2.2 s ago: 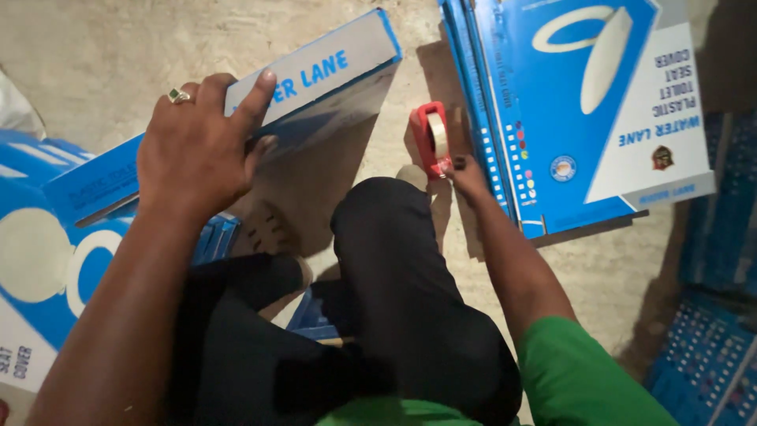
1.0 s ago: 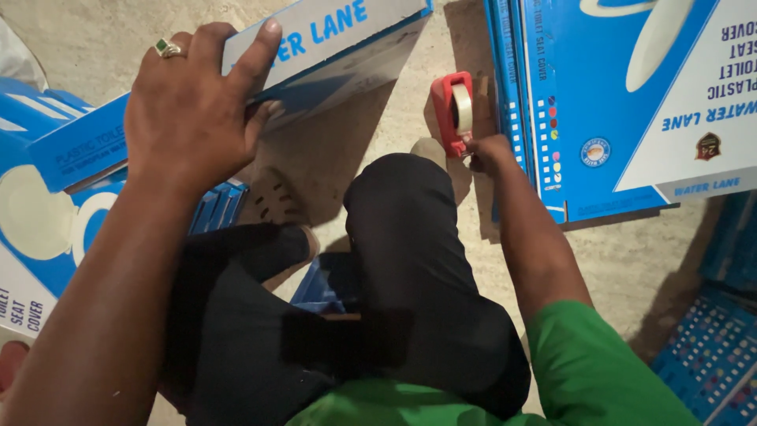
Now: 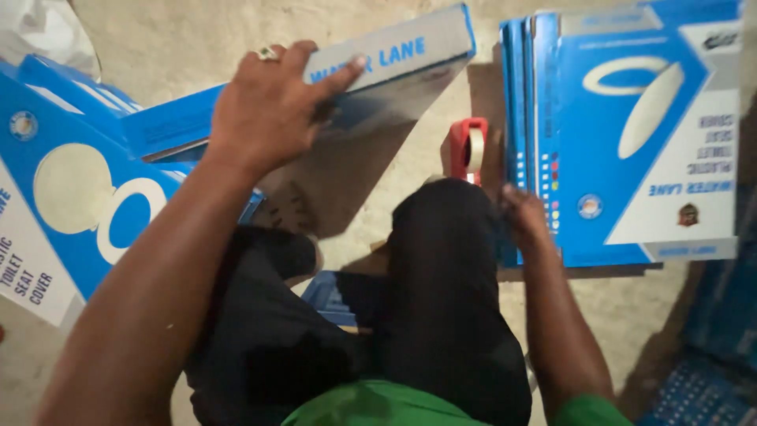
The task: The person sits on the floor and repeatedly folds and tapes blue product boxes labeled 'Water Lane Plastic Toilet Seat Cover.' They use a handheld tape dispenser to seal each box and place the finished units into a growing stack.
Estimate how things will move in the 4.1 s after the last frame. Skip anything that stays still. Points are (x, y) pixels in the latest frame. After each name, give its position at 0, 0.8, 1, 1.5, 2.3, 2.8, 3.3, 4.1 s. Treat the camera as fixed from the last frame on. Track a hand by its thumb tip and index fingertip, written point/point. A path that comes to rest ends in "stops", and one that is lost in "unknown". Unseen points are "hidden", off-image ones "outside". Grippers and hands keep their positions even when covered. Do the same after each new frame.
blue and white toilet seat cover box: (313, 106) (292, 110) (295, 114) (300, 101) (302, 111) (298, 113) (295, 137) (334, 79)
left hand: (329, 110)/(358, 64) (324, 120)/(354, 77) (325, 120)/(357, 78) (318, 116)/(353, 74) (315, 105)/(354, 75) (304, 108)/(344, 77) (323, 139)/(315, 62) (219, 132)/(212, 86)
right hand: (504, 186)/(502, 191) (416, 68)/(416, 79) (410, 68)/(416, 79) (422, 70)/(438, 80) (417, 78)/(446, 4) (408, 90)/(456, 22) (446, 105)/(498, 54) (506, 201)/(506, 196)

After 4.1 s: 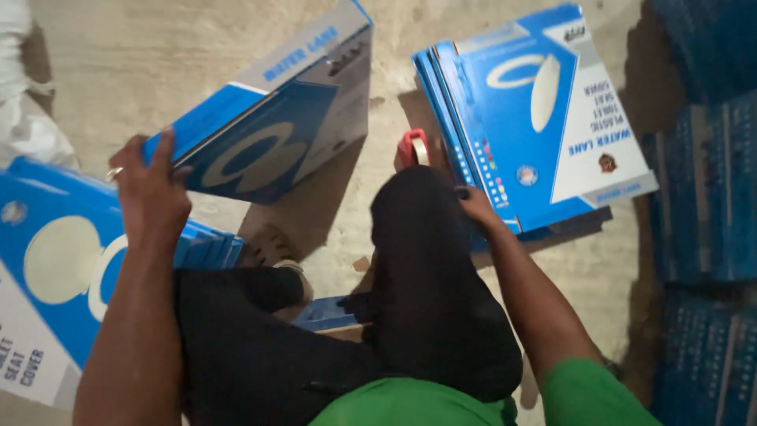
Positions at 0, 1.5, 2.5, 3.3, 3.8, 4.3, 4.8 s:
blue and white toilet seat cover box: (272, 118) (258, 131) (236, 142) (254, 122) (241, 118) (240, 120) (252, 111)
left hand: (184, 177)/(172, 141) (166, 190)/(164, 146) (136, 197)/(141, 147) (203, 174)/(182, 147) (200, 173)/(190, 147) (195, 176)/(190, 144) (198, 180)/(193, 146)
right hand: (452, 197)/(453, 193) (417, 179)/(425, 187) (421, 192)/(422, 193) (253, 137)/(257, 138) (221, 131)/(233, 138) (216, 136)/(247, 143) (233, 135)/(260, 139)

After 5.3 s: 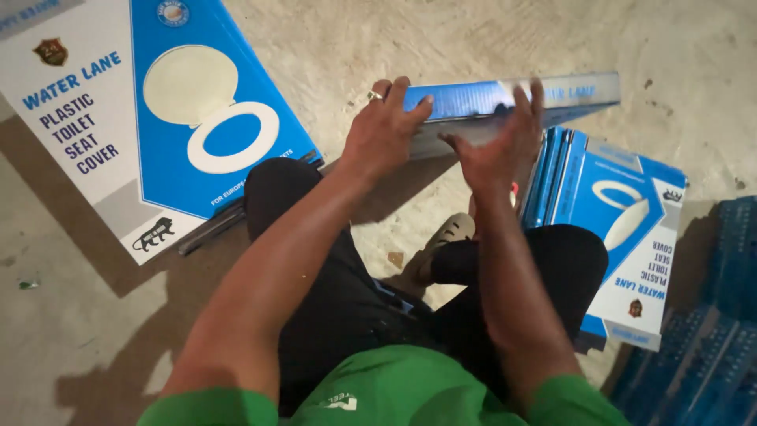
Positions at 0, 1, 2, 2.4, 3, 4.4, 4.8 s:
blue and white toilet seat cover box: (485, 118) (488, 123) (488, 135) (415, 21) (140, 114) (168, 131) (168, 131)
blue and white toilet seat cover box: (621, 237) (621, 237) (621, 237) (621, 237) (621, 237) (709, 278) outside
left hand: (407, 123)/(429, 99) (412, 127)/(427, 99) (479, 134)/(473, 86) (318, 32)/(273, 14) (225, 170)/(228, 167) (368, 156)/(365, 156) (403, 172)/(390, 169)
right hand: (442, 135)/(506, 94) (446, 99)/(472, 85) (534, 220)/(532, 220) (546, 222)/(544, 221) (520, 211)/(522, 211) (663, 332)/(655, 317) outside

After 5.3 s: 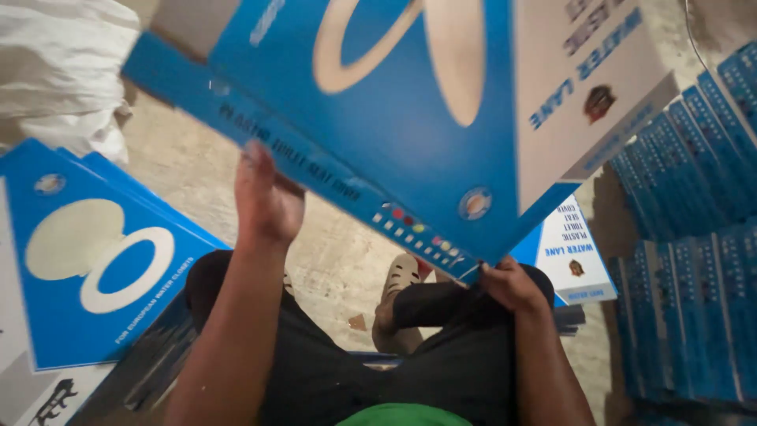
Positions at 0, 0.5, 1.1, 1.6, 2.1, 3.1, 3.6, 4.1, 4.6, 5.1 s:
blue and white toilet seat cover box: (426, 95) (367, 156) (343, 177) (308, 204) (298, 198) (308, 185) (308, 176) (307, 185) (337, 184) (325, 175)
left hand: (269, 164)/(280, 124) (255, 174)/(256, 167) (381, 255)/(384, 230) (223, 162)/(221, 172) (210, 170)/(207, 180) (279, 180)/(224, 164) (287, 192)/(231, 169) (278, 199)/(252, 166) (258, 206)/(245, 185) (246, 188)/(201, 160)
right hand: (482, 265)/(473, 252) (451, 184)/(501, 135) (421, 172)/(414, 143) (347, 167)/(330, 150) (335, 174)/(314, 152) (314, 186)/(318, 164) (311, 171)/(305, 155) (293, 187)/(280, 161) (427, 171)/(433, 133) (417, 163)/(443, 134)

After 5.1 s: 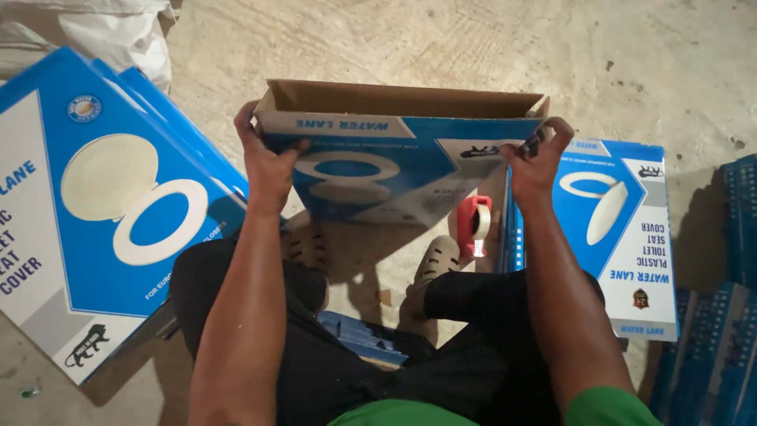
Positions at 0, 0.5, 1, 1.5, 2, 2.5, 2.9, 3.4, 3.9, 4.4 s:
blue and white toilet seat cover box: (400, 154) (408, 155) (405, 159) (410, 158) (409, 161) (404, 166) (405, 171) (420, 159) (418, 167) (414, 166)
left hand: (307, 146)/(264, 105) (302, 139)/(281, 104) (297, 119)/(274, 105) (295, 126)/(287, 115) (304, 135)/(301, 134) (298, 130)/(264, 121) (312, 132)/(274, 86) (378, 135)/(376, 118) (379, 132)/(375, 131) (379, 151)/(400, 119)
right hand: (503, 149)/(547, 121) (518, 142)/(523, 123) (519, 147)/(522, 123) (522, 145)/(521, 125) (527, 141)/(519, 130) (504, 134)/(528, 118) (495, 143)/(505, 125) (498, 140)/(511, 125) (454, 174)/(466, 135) (466, 171)/(488, 131)

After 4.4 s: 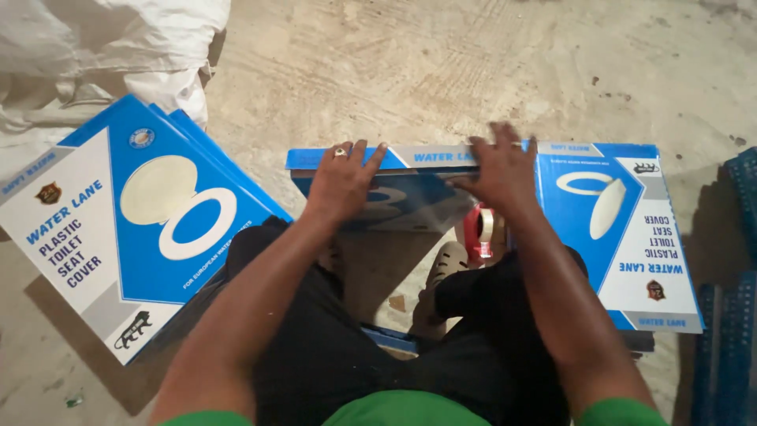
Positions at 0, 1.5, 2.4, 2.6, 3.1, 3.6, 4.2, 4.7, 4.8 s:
blue and white toilet seat cover box: (402, 183) (390, 186) (405, 182) (404, 180) (405, 177) (404, 178) (398, 176) (386, 177) (387, 180)
left hand: (369, 172)/(385, 142) (430, 175)/(455, 154) (421, 190)/(425, 161) (419, 191)/(424, 162) (418, 188)/(425, 158) (413, 188)/(420, 157) (420, 179)/(427, 156) (427, 177)/(435, 158) (424, 177)/(433, 159)
right hand: (453, 185)/(470, 147) (491, 177)/(506, 135) (465, 264)/(472, 263) (470, 257)/(472, 261) (476, 256)/(482, 262) (480, 263)/(479, 267) (471, 285)/(476, 280) (504, 187)/(499, 191) (490, 173)/(484, 179)

